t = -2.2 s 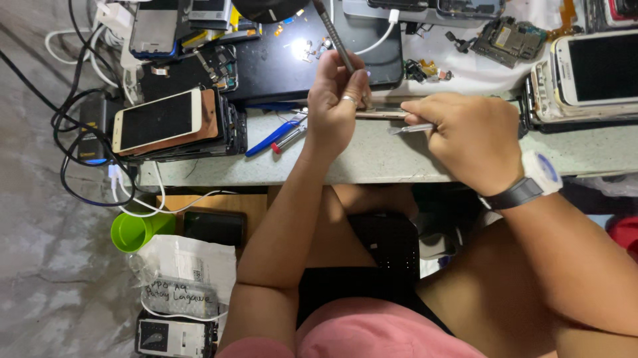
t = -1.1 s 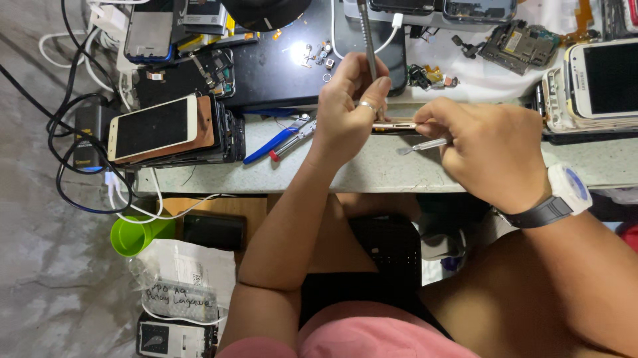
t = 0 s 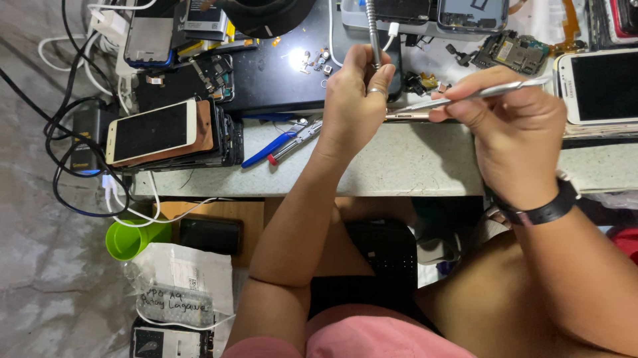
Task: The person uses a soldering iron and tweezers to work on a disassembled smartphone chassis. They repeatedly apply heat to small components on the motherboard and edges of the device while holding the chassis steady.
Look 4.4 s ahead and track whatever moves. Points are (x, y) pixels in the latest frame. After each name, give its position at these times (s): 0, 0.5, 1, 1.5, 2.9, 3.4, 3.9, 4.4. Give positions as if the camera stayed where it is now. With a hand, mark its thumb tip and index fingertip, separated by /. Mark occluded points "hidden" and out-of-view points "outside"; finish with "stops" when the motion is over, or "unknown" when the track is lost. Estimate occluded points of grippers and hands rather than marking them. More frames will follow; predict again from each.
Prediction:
gold smartphone chassis: (427, 115) (426, 112) (428, 112) (432, 105) (443, 118) (441, 118) (439, 115) (434, 115)
metal tweezers: (374, 36) (374, 35) (375, 36) (364, 34) (342, 136) (357, 150) (365, 120) (363, 156)
slim silver pry tool: (469, 95) (446, 124) (428, 130) (440, 119) (454, 148) (455, 147) (459, 143) (452, 130)
left hand: (389, 65)/(384, 62) (390, 63)/(385, 60) (390, 59)/(383, 57) (385, 60)/(385, 54) (384, 132)/(378, 123) (388, 142)/(380, 135) (385, 134)/(380, 130) (382, 142)/(385, 138)
right hand: (451, 99)/(454, 96) (435, 123)/(434, 117) (412, 128)/(414, 117) (421, 114)/(424, 105) (433, 137)/(436, 132) (434, 137)/(434, 133) (435, 135)/(437, 130) (429, 121)/(432, 119)

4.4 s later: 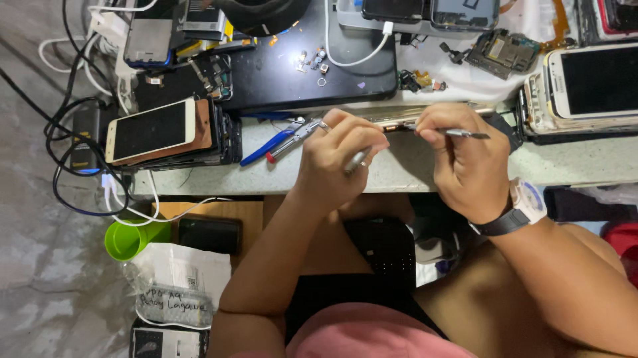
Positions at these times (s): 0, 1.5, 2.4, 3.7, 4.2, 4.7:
gold smartphone chassis: (431, 116) (428, 101) (426, 105) stops
metal tweezers: (360, 157) (354, 118) (351, 117) (358, 116) (362, 153) (376, 117)
slim silver pry tool: (449, 131) (447, 88) (470, 97) (471, 101) (467, 107) (472, 105)
left hand: (379, 143)/(382, 139) (378, 111)/(370, 113) (374, 114)/(367, 119) (371, 118)/(371, 120) (392, 134)/(390, 131) (396, 118)/(396, 118)
right hand: (425, 122)/(428, 120) (427, 85)/(434, 83) (444, 96)/(446, 93) (444, 97)/(450, 97) (441, 101)/(446, 98) (442, 99)/(449, 94)

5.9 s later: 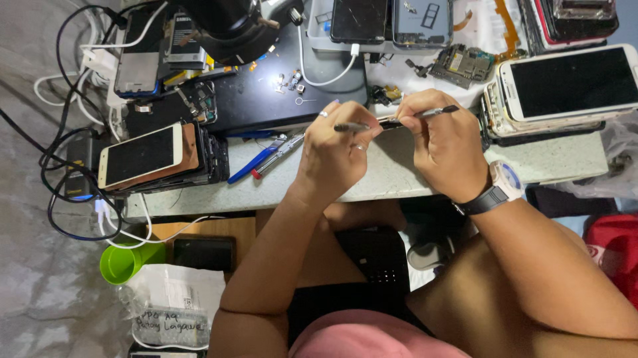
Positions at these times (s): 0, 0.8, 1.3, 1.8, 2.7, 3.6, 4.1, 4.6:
gold smartphone chassis: (401, 121) (398, 151) (394, 136) stops
metal tweezers: (354, 127) (316, 119) (297, 114) (304, 125) hidden hidden (311, 154) (316, 157)
slim silver pry tool: (427, 113) (433, 137) (492, 111) (517, 98) hidden (383, 261) (371, 257) (388, 265)
left hand: (370, 128)/(369, 127) (368, 138)/(372, 139) (334, 123)/(326, 118) (328, 129)/(325, 123) unknown
right hand: (404, 113)/(409, 110) (415, 132)/(408, 130) (464, 116)/(464, 113) (498, 107)/(493, 105) (494, 245)/(502, 250) (387, 275)/(395, 268) (375, 261)/(374, 260) (400, 267)/(396, 264)

